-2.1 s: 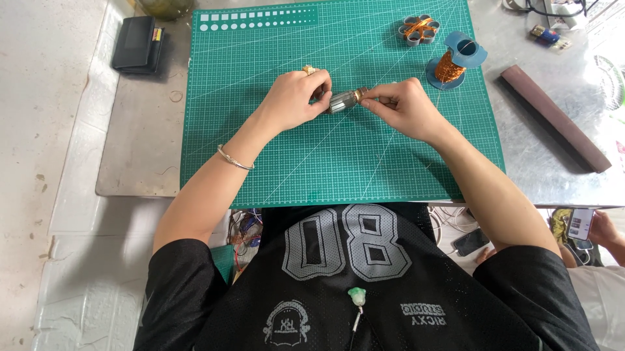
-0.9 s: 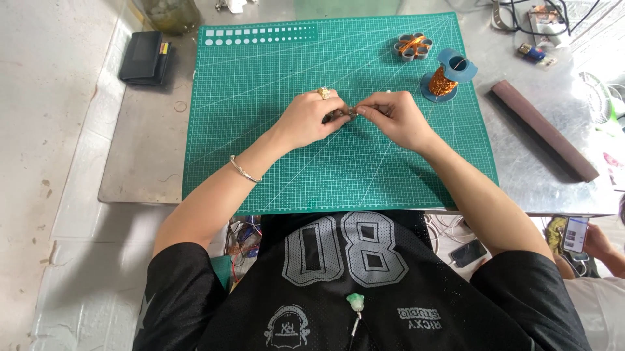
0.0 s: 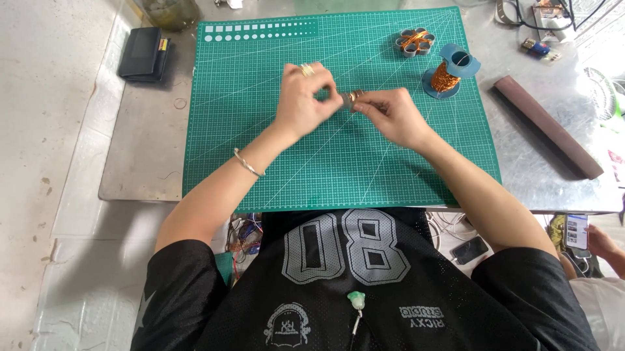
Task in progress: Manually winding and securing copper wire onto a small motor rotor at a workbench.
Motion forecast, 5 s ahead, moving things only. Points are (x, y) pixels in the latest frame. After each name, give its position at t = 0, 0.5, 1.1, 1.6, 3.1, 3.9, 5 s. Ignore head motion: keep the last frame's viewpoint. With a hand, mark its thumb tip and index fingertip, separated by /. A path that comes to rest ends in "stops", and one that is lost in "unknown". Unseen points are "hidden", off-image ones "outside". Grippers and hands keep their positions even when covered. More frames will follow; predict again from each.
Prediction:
small metal motor rotor: (341, 101) (336, 90) (333, 114) stops
thin copper wire strand: hidden (373, 87) (362, 106) (363, 97) (355, 101) (357, 112) (356, 113)
left hand: (337, 89)/(335, 96) (343, 101)/(341, 81) (342, 121)/(341, 110) (348, 116)/(349, 109) (352, 102)/(351, 101) (344, 115)/(348, 104) (344, 116)/(347, 108)
right hand: (357, 105)/(352, 109) (382, 91)/(375, 90) (365, 105)/(366, 105) (366, 96)/(368, 97) (360, 103)/(359, 106) (361, 110)/(364, 112) (360, 113)/(366, 117)

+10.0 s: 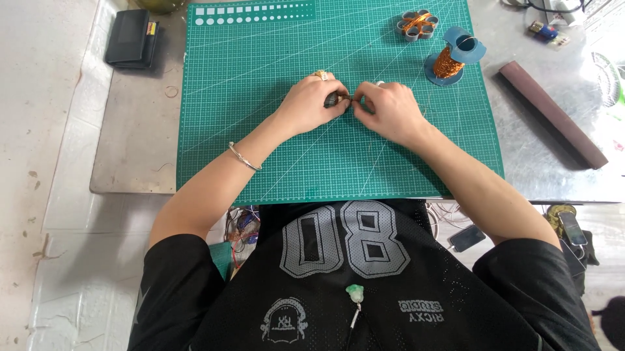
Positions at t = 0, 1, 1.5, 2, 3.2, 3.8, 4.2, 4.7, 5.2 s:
small metal motor rotor: (334, 98) (334, 98) (334, 99) (334, 100) (340, 99) (329, 87) (329, 88) (332, 89) (339, 97)
left hand: (348, 105)/(346, 99) (348, 105)/(345, 99) (347, 105)/(345, 99) (347, 104)/(345, 100) (349, 101)/(342, 95) (346, 82)/(344, 79) (348, 86)/(348, 76) (348, 88)/(348, 76) (351, 100)/(358, 83)
right hand: (356, 105)/(360, 103) (359, 103)/(363, 103) (361, 106)/(364, 104) (362, 99)/(361, 98) (355, 90)/(358, 96) (353, 97)/(352, 99) (355, 96)/(354, 100) (356, 99)/(356, 103) (360, 102)/(359, 102)

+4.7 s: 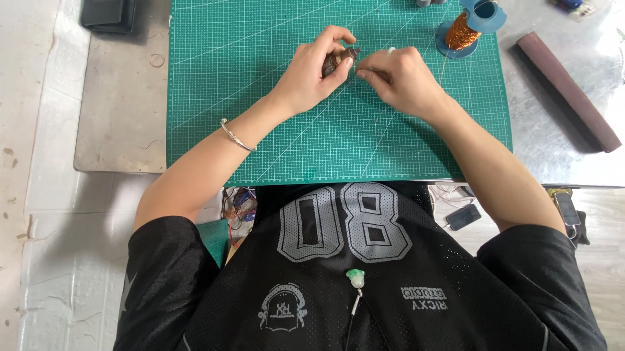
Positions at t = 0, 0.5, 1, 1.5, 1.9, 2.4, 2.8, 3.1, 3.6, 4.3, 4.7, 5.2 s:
small metal motor rotor: (335, 61) (342, 71) (341, 78) (340, 77) (340, 77) (339, 77) (340, 75) (341, 76) (336, 75) (336, 68) stops
left hand: (353, 61)/(353, 46) (355, 74)/(363, 54) (359, 78)/(363, 75) (361, 78)/(360, 80) (360, 76)/(360, 76) (361, 80)/(355, 71) (360, 81)/(354, 61) (359, 79)/(354, 63) (353, 75)/(345, 67) (355, 73)/(353, 59) (354, 65)/(353, 58) (352, 52)/(348, 59)
right hand: (360, 73)/(361, 78) (365, 76)/(364, 77) (362, 69)/(355, 66) (360, 66)/(359, 63) (359, 64)/(360, 61) (355, 68)/(355, 69) (358, 61)/(361, 61) (358, 59)/(362, 61) (354, 62)/(356, 67) (356, 71)/(365, 82) (355, 72)/(360, 80) (354, 73)/(359, 81)

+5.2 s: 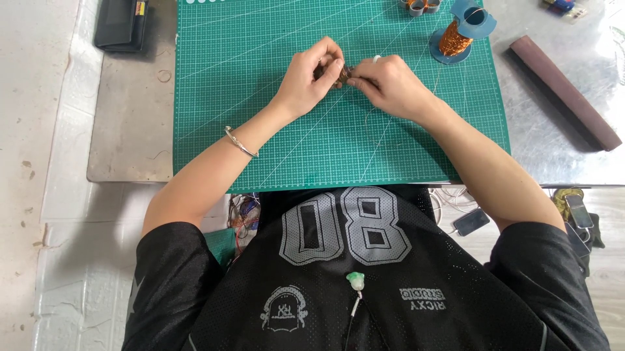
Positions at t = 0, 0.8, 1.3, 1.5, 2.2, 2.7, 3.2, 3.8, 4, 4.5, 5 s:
small metal motor rotor: (330, 74) (332, 75) (332, 74) (333, 75) (332, 74) (334, 78) (332, 76) (331, 75) (332, 76) (340, 85) (340, 89)
left hand: (345, 61)/(342, 68) (353, 80)/(343, 70) (354, 80)/(345, 70) (354, 81)/(343, 73) (352, 79)/(348, 69) (351, 86)/(342, 73) (354, 81)/(347, 70) (353, 81)/(349, 69) (353, 82)/(346, 67) (357, 95)/(351, 74) (358, 99)/(346, 73)
right hand: (350, 81)/(355, 89) (351, 80)/(367, 92) (352, 80)/(368, 92) (354, 82)/(368, 93) (354, 83)/(364, 93) (353, 83)/(368, 95) (355, 83)/(365, 92) (356, 84)/(365, 91) (355, 84)/(364, 91) (359, 71)/(354, 76) (358, 62)/(357, 69)

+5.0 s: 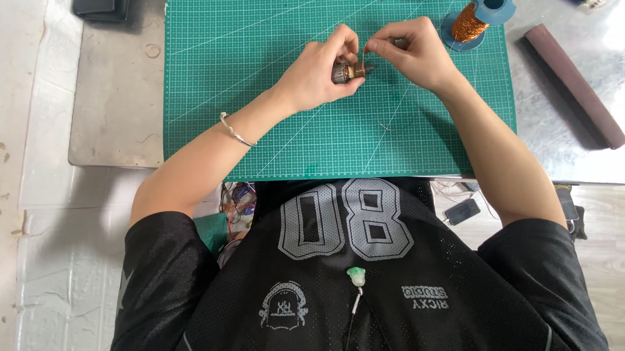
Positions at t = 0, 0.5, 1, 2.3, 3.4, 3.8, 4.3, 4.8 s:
small metal motor rotor: (347, 72) (347, 72) (346, 70) (337, 53) (338, 49) (338, 49) (341, 64) (346, 70)
thin copper wire strand: (364, 53) (361, 54) (362, 54) (361, 52) (360, 56) (359, 60) (363, 66) (370, 67)
left hand: (365, 83)/(354, 54) (365, 82)/(357, 55) (364, 81)/(354, 58) (360, 56)/(358, 48) (359, 49)/(356, 43) (361, 52)/(355, 44) (358, 71)/(359, 57) (361, 80)/(362, 64)
right hand: (367, 43)/(365, 51) (364, 48)/(366, 61) (364, 48)/(368, 62) (365, 56)/(359, 41) (364, 58)/(356, 59) (365, 64)/(361, 71) (368, 70)/(366, 72) (375, 71)/(374, 78)

